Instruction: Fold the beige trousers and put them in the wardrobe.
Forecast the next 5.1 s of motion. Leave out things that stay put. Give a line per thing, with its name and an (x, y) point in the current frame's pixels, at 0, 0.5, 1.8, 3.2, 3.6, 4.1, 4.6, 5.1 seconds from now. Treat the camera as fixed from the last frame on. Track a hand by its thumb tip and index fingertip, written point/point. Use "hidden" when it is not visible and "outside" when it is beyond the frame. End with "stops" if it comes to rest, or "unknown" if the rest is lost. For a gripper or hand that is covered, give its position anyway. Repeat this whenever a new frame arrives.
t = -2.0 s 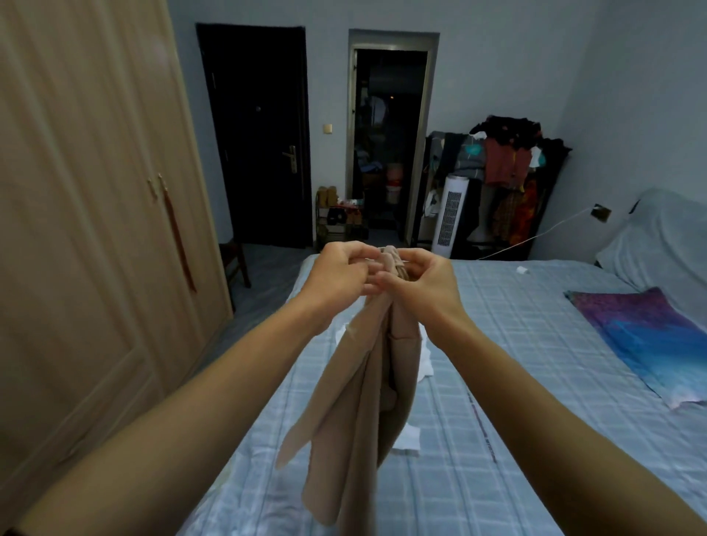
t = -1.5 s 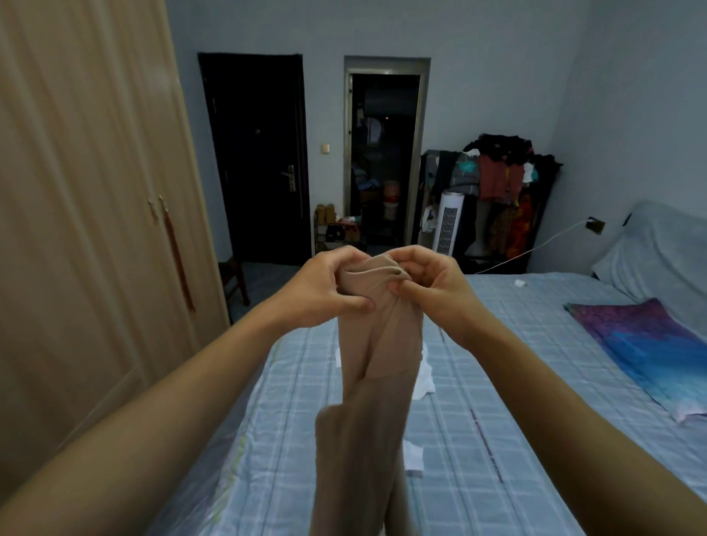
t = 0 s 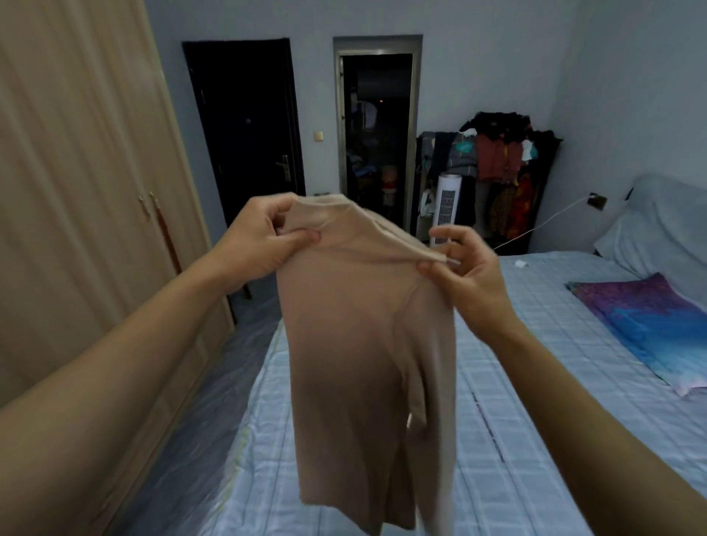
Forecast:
beige garment: (359, 348) (374, 383) (437, 368) (420, 479) outside outside (413, 496) (416, 491)
left hand: (318, 234)/(323, 217) (343, 242)/(352, 226) (389, 280)/(391, 280) outside outside (389, 532)/(389, 534) (406, 444)/(405, 434) (416, 444)/(415, 435)
right hand: (421, 262)/(428, 238) (450, 297)/(450, 313) (487, 324)/(491, 328) outside outside (430, 529)/(427, 524) (407, 439)/(420, 426) (435, 429)/(430, 419)

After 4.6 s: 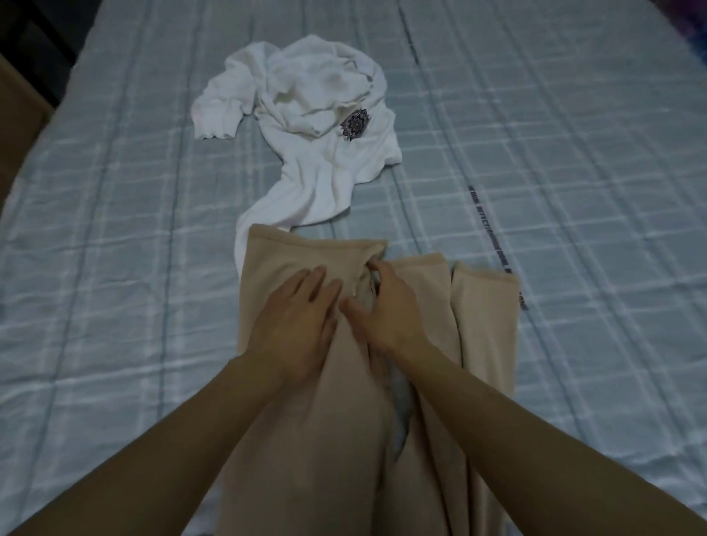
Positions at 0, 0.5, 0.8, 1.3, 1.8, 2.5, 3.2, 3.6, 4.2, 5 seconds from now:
beige garment: (353, 403) (359, 392) (370, 412) (368, 420) (369, 425) (443, 452) (455, 468) (475, 466) (319, 415) (314, 481)
left hand: (337, 312)/(336, 283) (360, 303)/(359, 280) (405, 288)/(409, 275) (427, 300)/(416, 272) (428, 292)/(434, 282) (560, 274)/(570, 252) (533, 361)/(540, 349) (615, 295)/(608, 298) (306, 291)/(291, 286) outside/(321, 479)
right hand: (340, 296)/(367, 263) (399, 268)/(389, 248) (448, 313)/(465, 298) (498, 316)/(497, 321) (500, 320)/(506, 312) (620, 307)/(633, 300) (571, 347)/(590, 357) (580, 293)/(573, 285) (318, 304)/(319, 289) outside/(337, 499)

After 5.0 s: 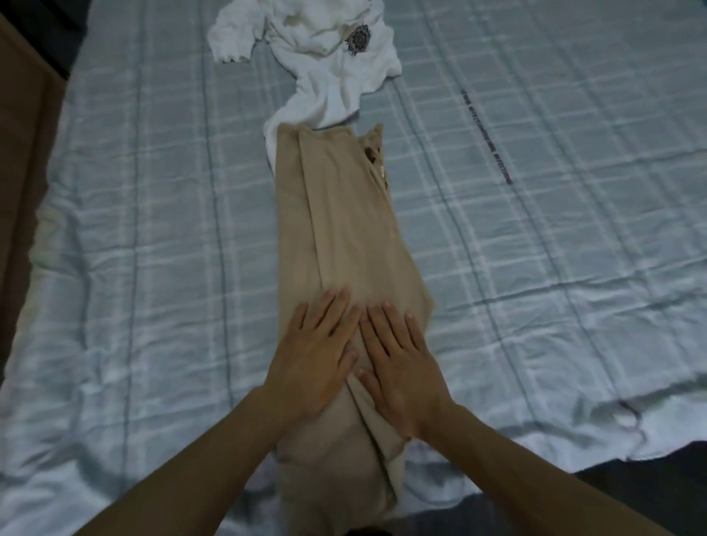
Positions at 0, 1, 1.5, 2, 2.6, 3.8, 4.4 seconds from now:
beige garment: (348, 304) (339, 336) (335, 260) (329, 199) (333, 216) (332, 280) (326, 237)
left hand: (352, 346)/(352, 307) (289, 481)/(310, 462) (292, 302)/(293, 300) (283, 124)/(276, 127) (321, 189)/(318, 161) (309, 367)/(321, 349) (281, 209)/(273, 195)
right hand: (359, 362)/(366, 317) (381, 467)/(367, 427) (390, 294)/(398, 310) (360, 121)/(365, 126) (337, 190)/(343, 163) (393, 365)/(374, 335) (359, 197)/(368, 176)

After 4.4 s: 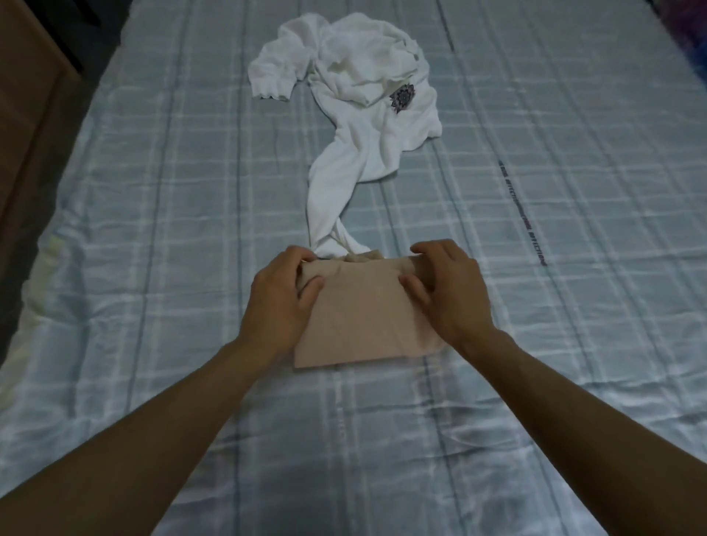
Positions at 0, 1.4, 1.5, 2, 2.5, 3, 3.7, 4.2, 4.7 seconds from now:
beige garment: (365, 312) (392, 270) (390, 259) hidden hidden hidden hidden hidden hidden
left hand: (320, 277)/(314, 261) (335, 359)/(346, 289) (308, 391)/(316, 293) unknown
right hand: (404, 274)/(414, 252) (442, 318)/(427, 256) (459, 316)/(435, 236) unknown

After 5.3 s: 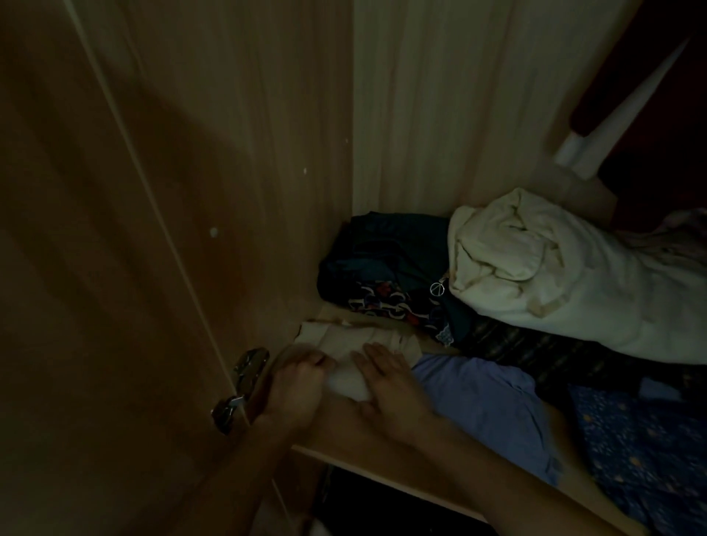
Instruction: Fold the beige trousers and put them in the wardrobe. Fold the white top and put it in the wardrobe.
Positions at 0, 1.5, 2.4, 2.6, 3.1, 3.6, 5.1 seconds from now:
left hand: (320, 375)/(335, 363) (410, 393)/(402, 399) unknown
right hand: (359, 399)/(353, 350) (501, 478)/(502, 427) unknown

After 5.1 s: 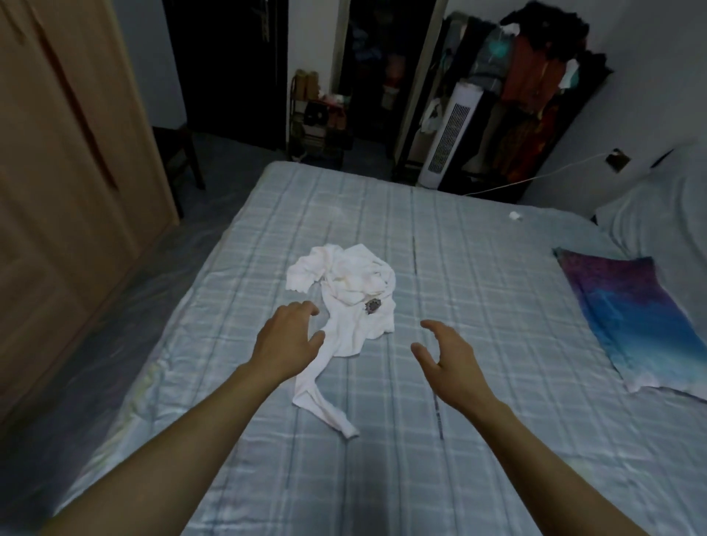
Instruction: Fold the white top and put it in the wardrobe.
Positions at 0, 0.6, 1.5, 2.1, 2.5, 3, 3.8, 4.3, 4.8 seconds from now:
white top with dark emblem: (351, 301) (351, 301) (354, 293) (354, 292) (370, 273) (416, 276) (422, 427) (270, 519) outside
left hand: (322, 329)/(315, 311) (343, 284)/(338, 281) (354, 292)/(352, 277) (343, 285)/(350, 278) (364, 255)/(369, 260) (407, 223)/(417, 225) (442, 275)/(447, 296) (342, 313)/(322, 371) (66, 311)/outside
right hand: (414, 346)/(422, 323) (397, 291)/(396, 281) (365, 289)/(371, 284) (374, 286)/(378, 291) (402, 258)/(407, 262) (466, 230)/(474, 252) (479, 346)/(486, 363) (320, 519)/(335, 500) (452, 489)/(444, 504)

